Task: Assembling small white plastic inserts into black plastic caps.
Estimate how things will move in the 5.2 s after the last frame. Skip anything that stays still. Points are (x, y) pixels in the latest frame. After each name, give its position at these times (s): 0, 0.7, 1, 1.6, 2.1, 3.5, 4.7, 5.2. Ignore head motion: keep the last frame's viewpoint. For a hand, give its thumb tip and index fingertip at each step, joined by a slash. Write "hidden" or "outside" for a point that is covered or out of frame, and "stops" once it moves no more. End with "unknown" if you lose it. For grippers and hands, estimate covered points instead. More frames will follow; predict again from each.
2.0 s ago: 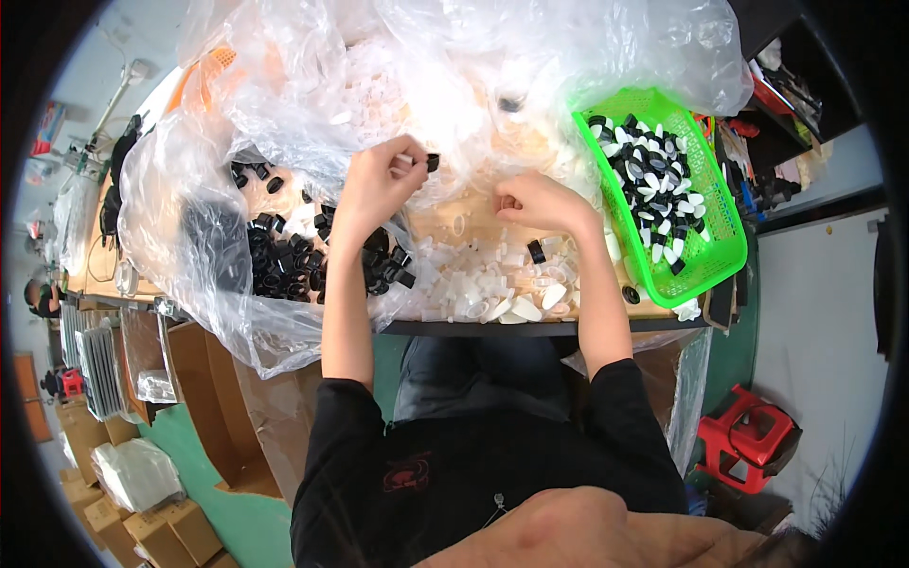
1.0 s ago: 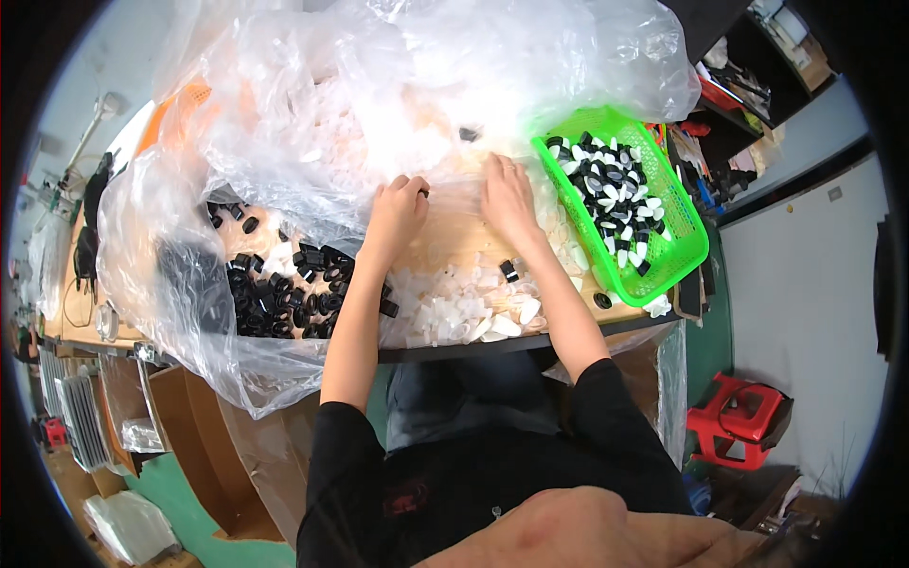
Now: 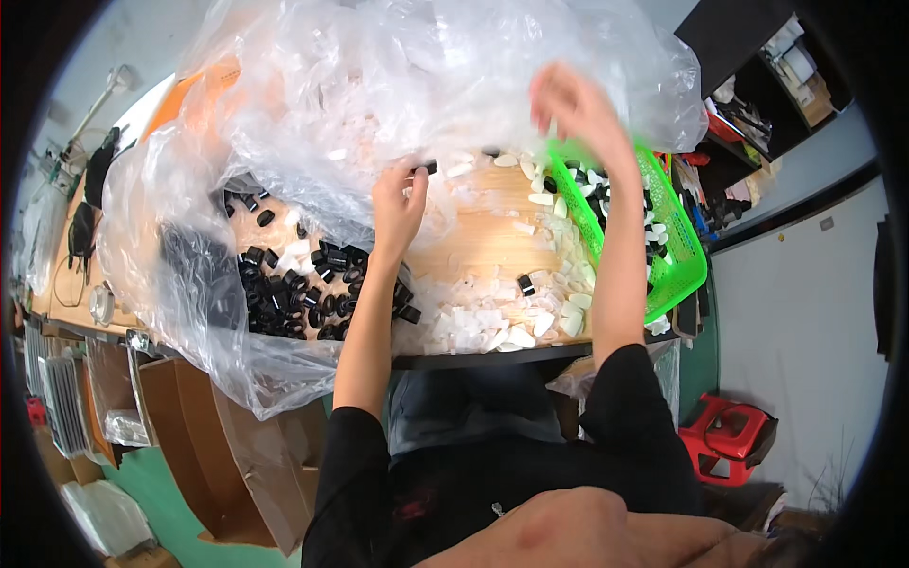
black oval plastic cap: (428, 168) (461, 175) (466, 181) (463, 174) (443, 161) (429, 161) (453, 176) (456, 176)
large clear plastic bag: (469, 78) (474, 86) (482, 99) stops
left hand: (420, 168)/(425, 150) (446, 175)/(441, 131) (457, 180)/(443, 126) (450, 175)/(440, 124) (433, 168)/(429, 126) (421, 165)/(429, 146) (456, 187)/(457, 164) (454, 185)/(461, 163)
right hand: (536, 99)/(535, 89) (547, 141)/(551, 123) (523, 180)/(525, 168) (512, 151)/(512, 144) (503, 184)/(508, 177) (435, 181)/(436, 177) (507, 200)/(505, 197) (468, 262)/(469, 252)

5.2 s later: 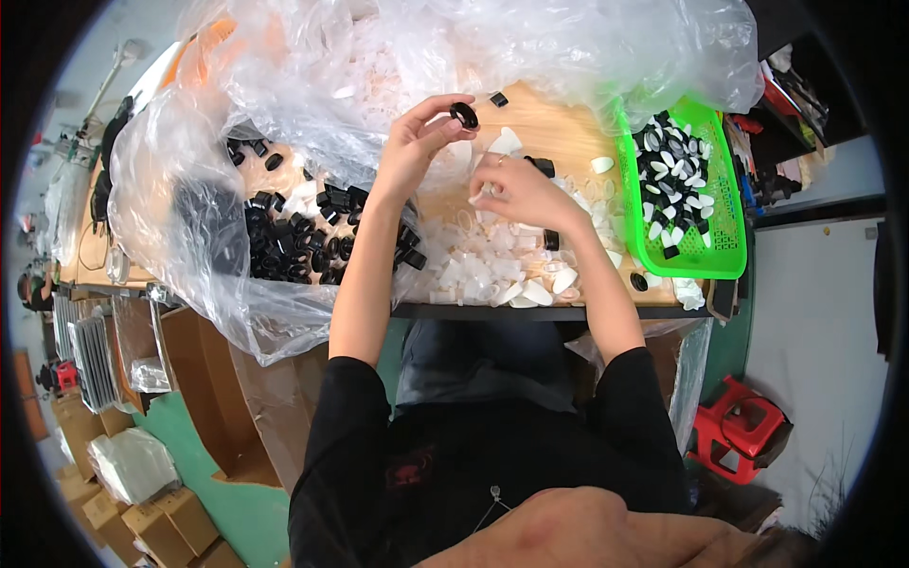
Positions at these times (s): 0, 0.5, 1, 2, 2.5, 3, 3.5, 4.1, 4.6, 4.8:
black oval plastic cap: (463, 115) (490, 131) (491, 132) (495, 143) (492, 150) (489, 146) (496, 145) (502, 148) (492, 136) (492, 138)
white plastic insert: hidden (510, 131) (504, 131) (499, 144) (493, 152) (492, 145) (499, 143) (507, 149) hidden hidden
left hand: (460, 124)/(469, 101) (484, 141)/(488, 118) (484, 141)/(494, 120) (478, 142)/(481, 138) (476, 144)/(473, 143) (480, 151)/(484, 129) (486, 153)/(490, 133) (495, 154)/(502, 137) (493, 149)/(499, 128) (491, 144)/(495, 127)
right hand: (480, 208)/(482, 197) (514, 139)/(525, 128) (507, 140)/(520, 132) (497, 156)/(521, 139) (496, 163)/(517, 151) (504, 153)/(510, 144) (516, 144)/(518, 136) (520, 144)/(521, 140) (509, 147)/(512, 143) (509, 144)/(513, 139)

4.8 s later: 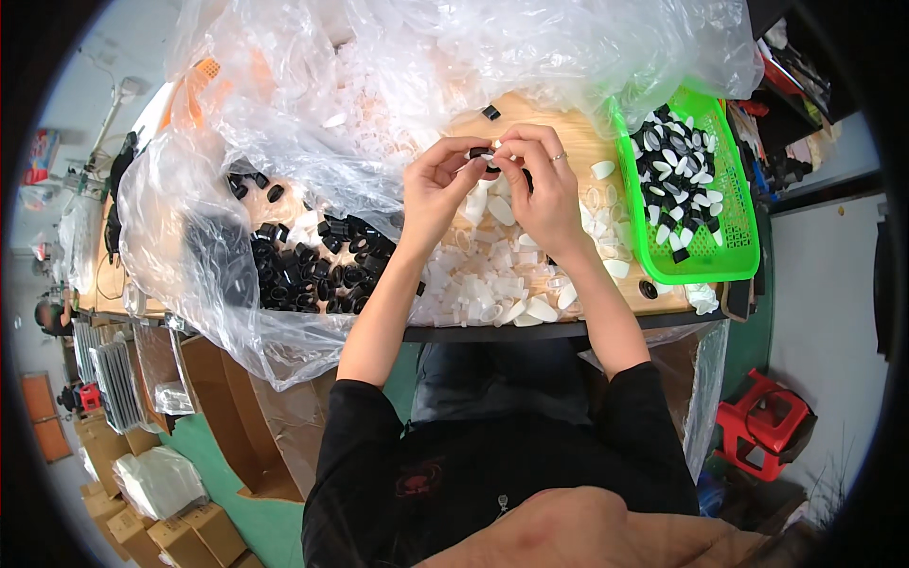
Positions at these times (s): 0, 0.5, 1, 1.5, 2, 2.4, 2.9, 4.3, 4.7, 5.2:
black oval plastic cap: (481, 155) (483, 148) (493, 142) (497, 140) (486, 151) (496, 144) (502, 143) (467, 144) (487, 154) (480, 148)
left hand: (481, 161)/(484, 142) (477, 156)/(480, 133) (478, 150)/(484, 155) (450, 140)/(474, 152) (482, 162)/(477, 139) (475, 155)/(479, 152) (479, 154)/(486, 156) (472, 160)/(464, 133) (488, 173)/(483, 144) (480, 164)/(474, 139)

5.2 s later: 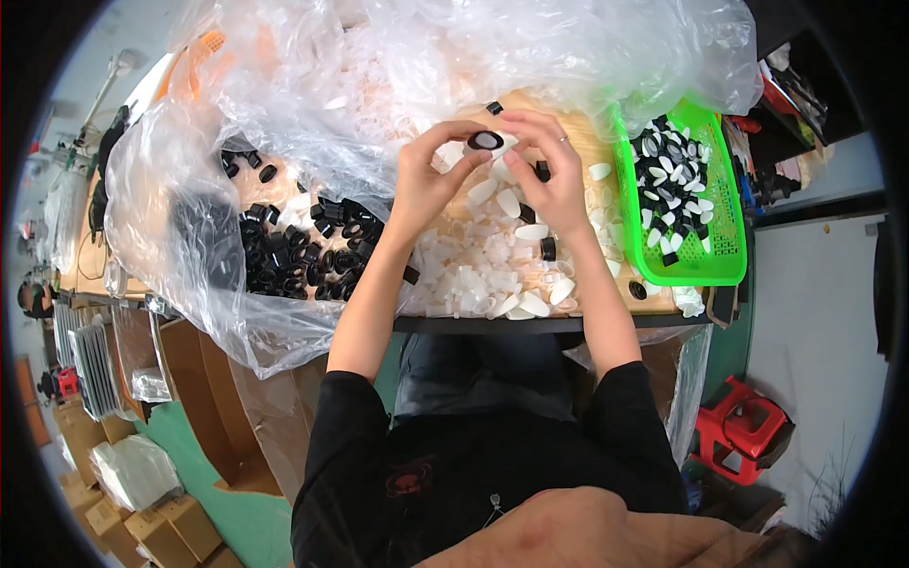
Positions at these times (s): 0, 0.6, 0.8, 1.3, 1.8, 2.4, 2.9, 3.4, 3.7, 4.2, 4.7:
black oval plastic cap: (484, 141) (452, 120) (461, 127) (480, 141) (484, 150) (489, 141) hidden hidden hidden hidden hidden
white plastic insert: (486, 141) (452, 120) (461, 127) (480, 141) hidden hidden hidden hidden hidden hidden hidden
black oval plastic cap: hidden hidden hidden hidden hidden hidden hidden (330, 221) (341, 220) (429, 209) (432, 207)
white plastic insert: hidden hidden hidden hidden hidden hidden hidden hidden (458, 171) (443, 208) (446, 204)
left hand: (483, 156)/(480, 130) (458, 132)/(447, 112) (464, 139)/(457, 119) (482, 156)/(477, 134) (487, 162)/(490, 145) (481, 146)/(485, 138) (333, 232)/(330, 204) (328, 233)/(330, 210) (348, 240)/(338, 215) (427, 222)/(420, 194) (423, 213)/(424, 191)
right hand: (509, 148)/(505, 138) (568, 153)/(567, 150) (585, 179)/(587, 172) (525, 160)/(527, 152) (501, 161)/(499, 152) (500, 147)/(499, 134) (587, 126)/(589, 113) (496, 157)/(491, 148) (471, 173)/(469, 163) (451, 212)/(452, 202) (447, 210)/(454, 192)

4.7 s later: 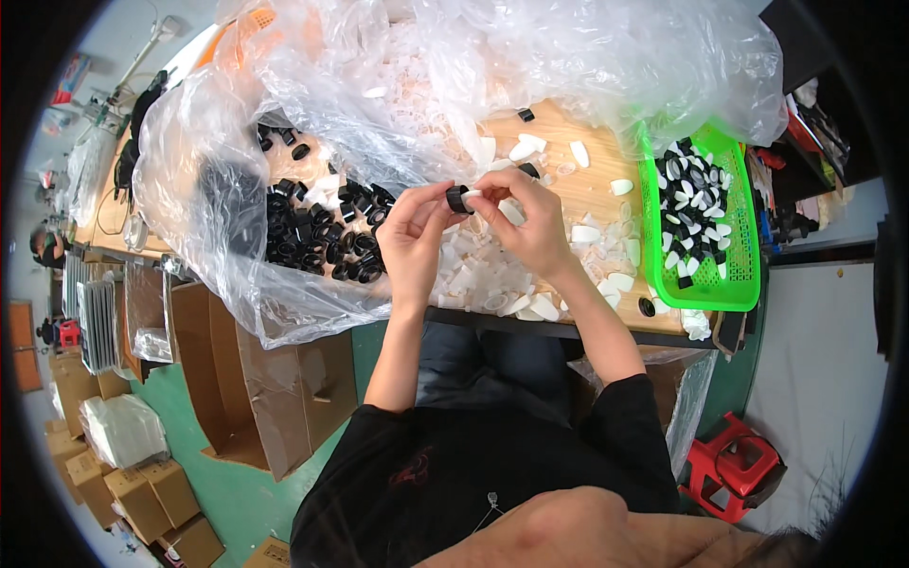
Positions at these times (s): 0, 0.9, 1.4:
black oval plastic cap: (457, 199) (475, 187) (474, 182)
left hand: (448, 204)/(451, 183) (455, 203)/(454, 204) (466, 197)/(464, 194)

